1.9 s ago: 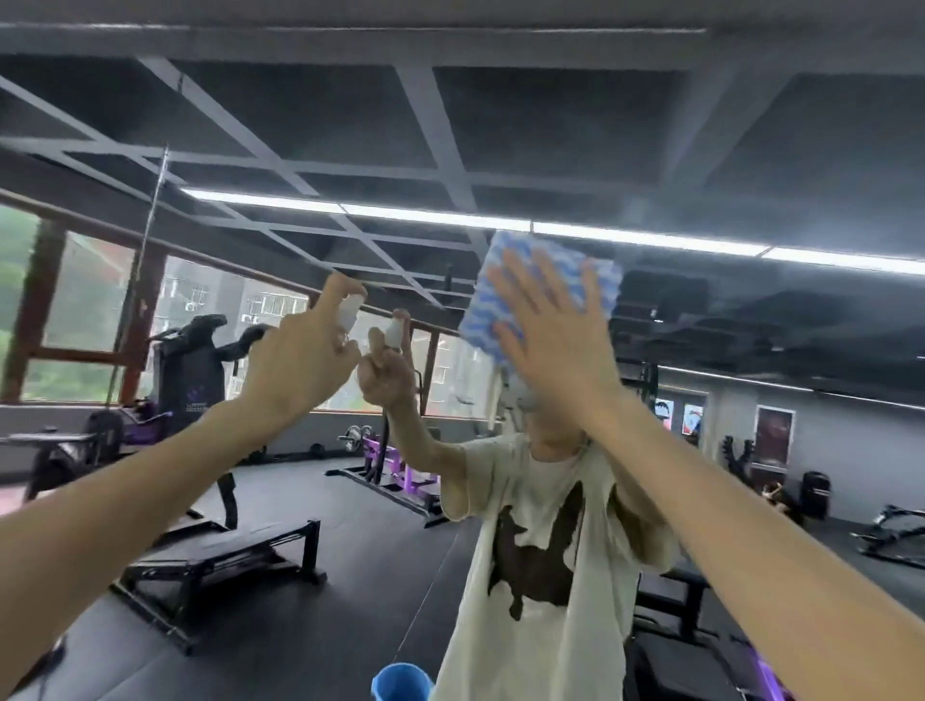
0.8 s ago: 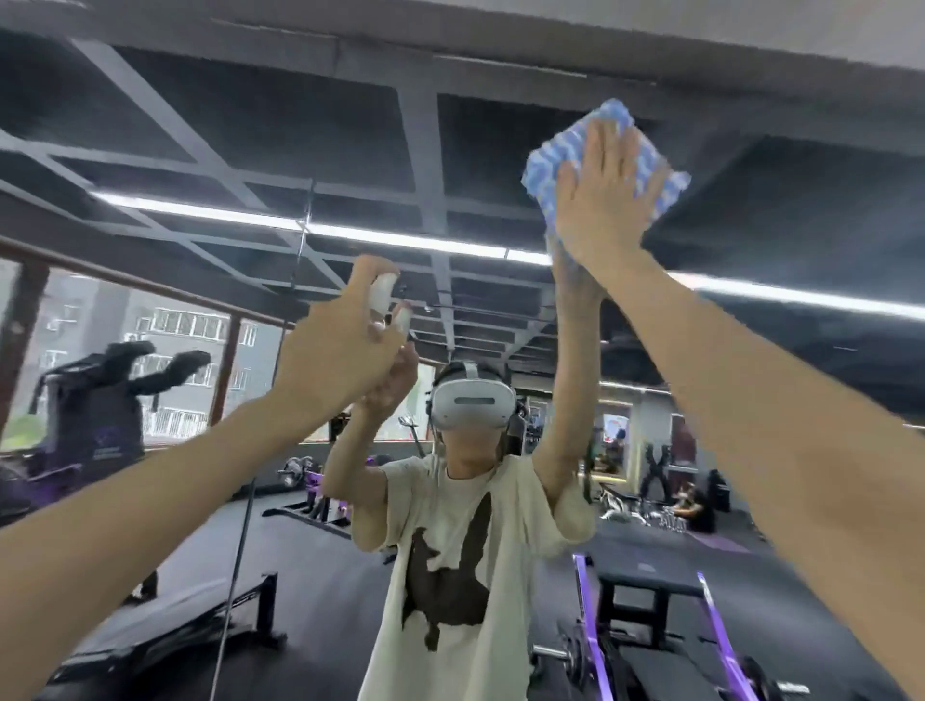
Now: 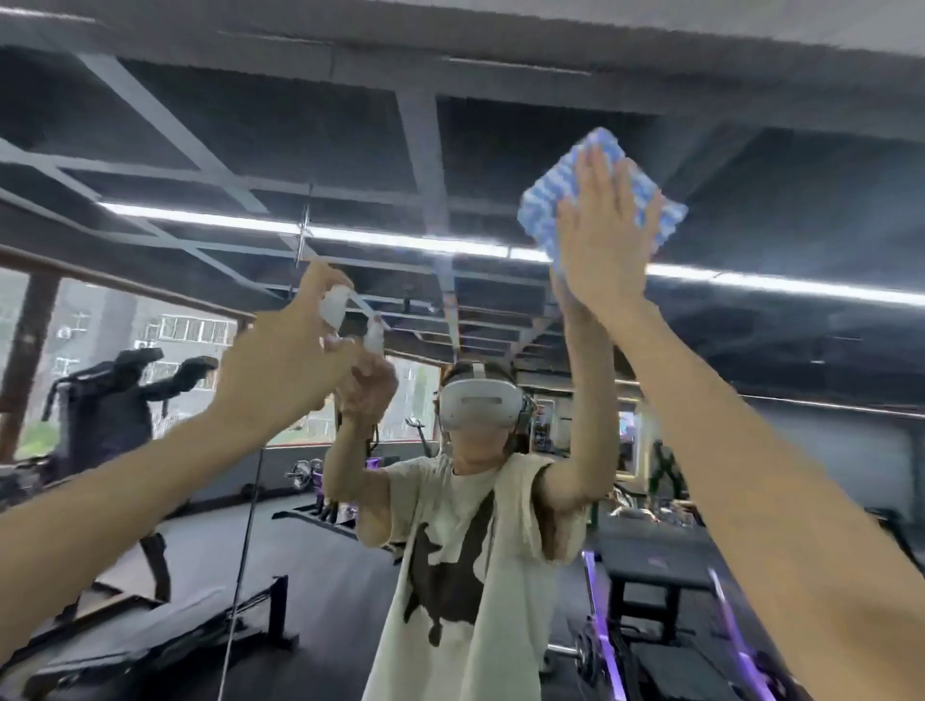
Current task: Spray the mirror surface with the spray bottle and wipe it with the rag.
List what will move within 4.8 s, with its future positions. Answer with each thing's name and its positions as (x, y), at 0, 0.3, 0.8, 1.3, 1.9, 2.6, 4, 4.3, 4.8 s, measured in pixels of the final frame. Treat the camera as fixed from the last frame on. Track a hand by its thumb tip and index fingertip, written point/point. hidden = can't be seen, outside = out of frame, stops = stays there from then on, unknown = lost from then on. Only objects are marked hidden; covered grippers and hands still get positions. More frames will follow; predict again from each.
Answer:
blue and white wavy-striped rag: (601, 207) (568, 284) (799, 306) (767, 379) (740, 356) outside (815, 532) (622, 282) (706, 235)
small clear spray bottle with white nozzle: (325, 337) (436, 346) (554, 329) (762, 318) (922, 348) outside outside outside outside
left hand: (353, 339)/(351, 284) (455, 336)/(452, 296) (580, 326)/(570, 284) (814, 302)/(776, 267) (775, 362)/(769, 333) outside outside (674, 280)/(641, 222) (767, 237)/(724, 182)
right hand: (571, 197)/(587, 153) (543, 307)/(531, 263) (774, 293)/(786, 250) (796, 353)/(765, 312) (890, 355)/outside outside outside (895, 540)/(924, 465) outside

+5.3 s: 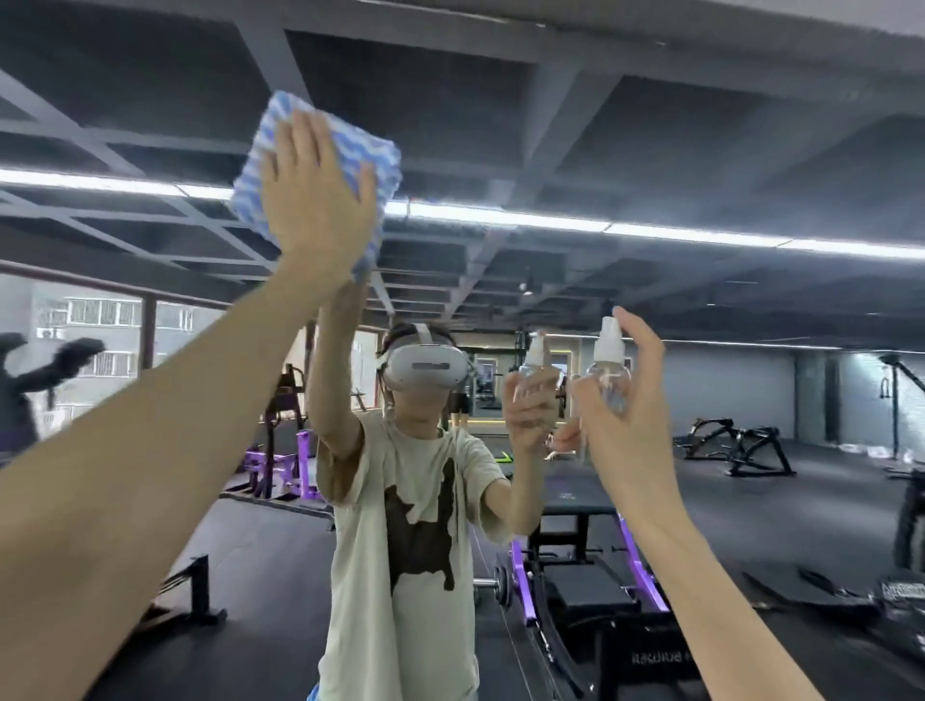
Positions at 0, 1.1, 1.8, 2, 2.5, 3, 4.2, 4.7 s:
blue and white wavy-striped rag: (318, 181) (354, 448) (76, 384) (215, 548) (148, 658) outside (452, 244) (451, 241)
small clear spray bottle with white nozzle: (606, 384) (368, 471) (234, 642) (260, 632) (237, 663) outside (632, 526) (622, 490)
left hand: (356, 165)/(304, 119) (370, 493)/(417, 446) (129, 399)/(134, 332) (234, 593)/(277, 534) outside/(213, 658) outside (505, 269)/(493, 206) (493, 252)/(461, 190)
right hand: (576, 378)/(605, 305) (340, 470)/(362, 389) (242, 633)/(211, 569) (251, 618)/(252, 567) (231, 652)/(234, 585) outside/(166, 653) (601, 514)/(633, 449) (587, 480)/(625, 421)

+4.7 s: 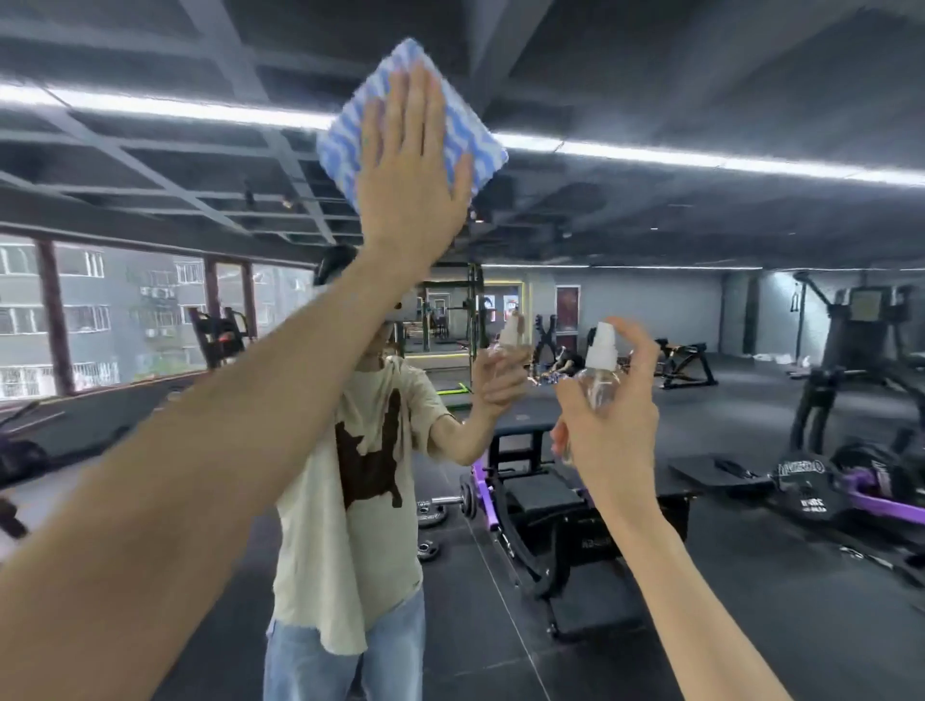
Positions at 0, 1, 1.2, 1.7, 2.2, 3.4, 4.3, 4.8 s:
blue and white wavy-striped rag: (412, 137) (359, 190) (462, 221) (436, 297) (377, 428) (206, 693) outside outside
small clear spray bottle with white nozzle: (597, 387) (508, 355) (549, 351) (520, 371) (496, 412) outside outside outside
left hand: (460, 149)/(420, 74) (413, 185)/(353, 119) (505, 243)/(496, 170) (477, 321)/(487, 252) (419, 458)/(433, 393) outside/(259, 639) outside outside
right hand: (563, 383)/(600, 322) (477, 353)/(500, 289) (514, 348)/(546, 291) (483, 366)/(514, 308) (466, 411)/(489, 349) outside outside outside

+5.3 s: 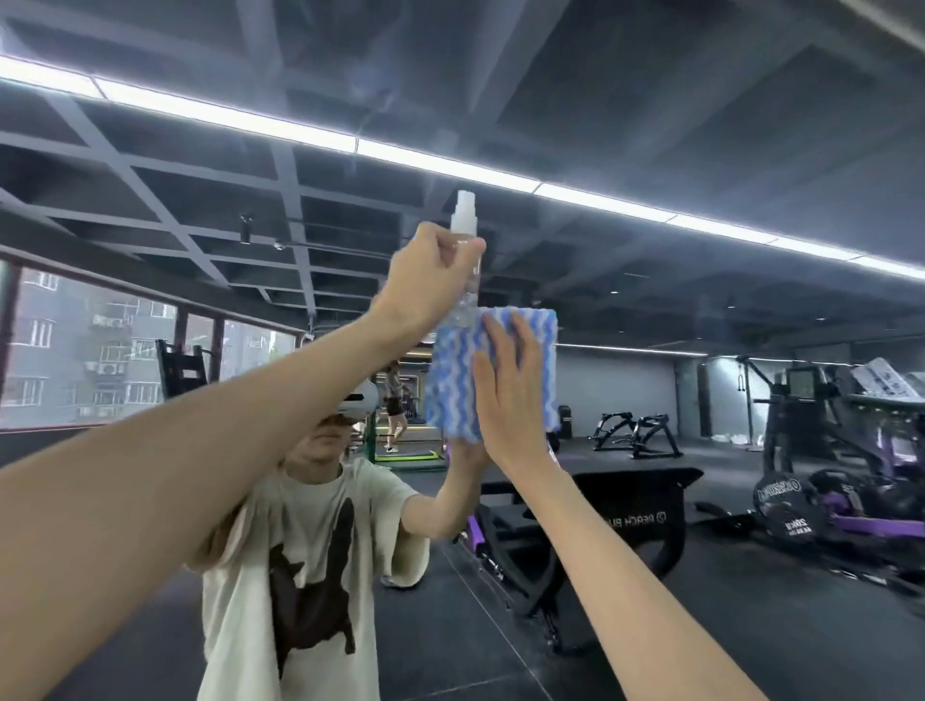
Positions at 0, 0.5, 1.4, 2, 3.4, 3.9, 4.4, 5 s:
blue and white wavy-striped rag: (494, 373) (502, 340) (412, 192) (440, 36) outside (305, 22) (376, 250) (258, 241)
small clear spray bottle with white nozzle: (462, 260) (314, 254) (246, 159) (177, 31) outside (165, 6) (168, 345) (23, 436)
left hand: (483, 237)/(468, 246) (337, 209)/(326, 214) (266, 106)/(259, 130) outside outside outside (195, 333)/(209, 277) (67, 415)/(69, 365)
right hand: (471, 344)/(485, 310) (481, 317)/(507, 274) (380, 191)/(371, 143) (409, 19)/outside outside (263, 28)/outside (326, 273)/(337, 217) (171, 236)/(192, 227)

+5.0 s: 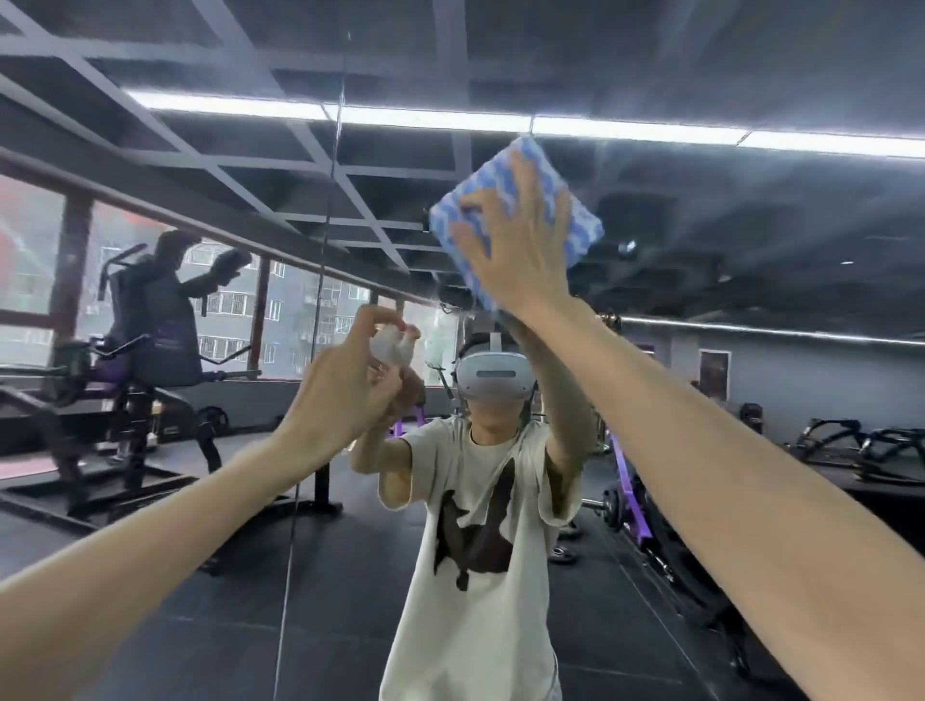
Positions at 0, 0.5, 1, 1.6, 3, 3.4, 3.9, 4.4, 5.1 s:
blue and white wavy-striped rag: (516, 221) (394, 353) (406, 459) (569, 380) (401, 529) (423, 616) outside (445, 573) outside
small clear spray bottle with white nozzle: (379, 373) (317, 399) (292, 440) (404, 538) (324, 532) (330, 581) outside outside outside
left hand: (401, 361)/(403, 324) (353, 409)/(323, 350) (323, 430)/(305, 381) (412, 533)/(434, 479) (342, 535)/(347, 463) (348, 568)/(352, 511) outside/(283, 631) outside outside
right hand: (456, 222)/(463, 213) (369, 414)/(358, 379) (360, 504)/(347, 460) (515, 389)/(530, 353) (361, 558)/(340, 519) (398, 658)/(359, 622) outside (411, 594)/(408, 542) outside

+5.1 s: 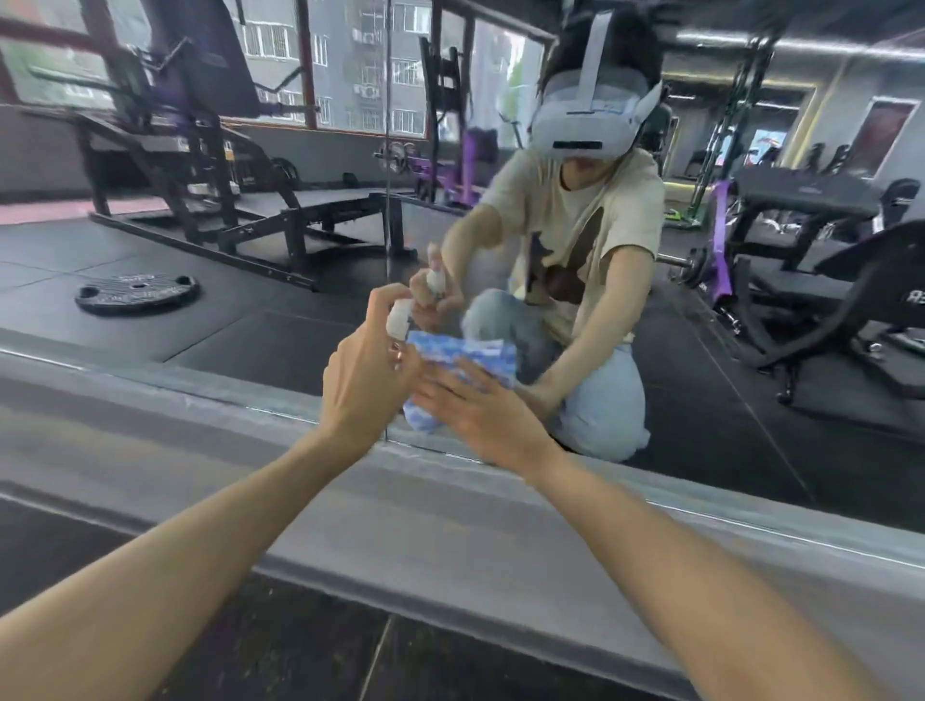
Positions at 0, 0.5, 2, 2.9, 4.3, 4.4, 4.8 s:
blue and white wavy-striped rag: (460, 379) (565, 366) outside outside hidden hidden outside
small clear spray bottle with white nozzle: (393, 347) (486, 301) outside outside outside outside outside
left hand: (402, 347)/(409, 297) (498, 300)/(506, 243) outside unknown
right hand: (466, 403)/(415, 377) (569, 381)/(518, 355) outside outside unknown

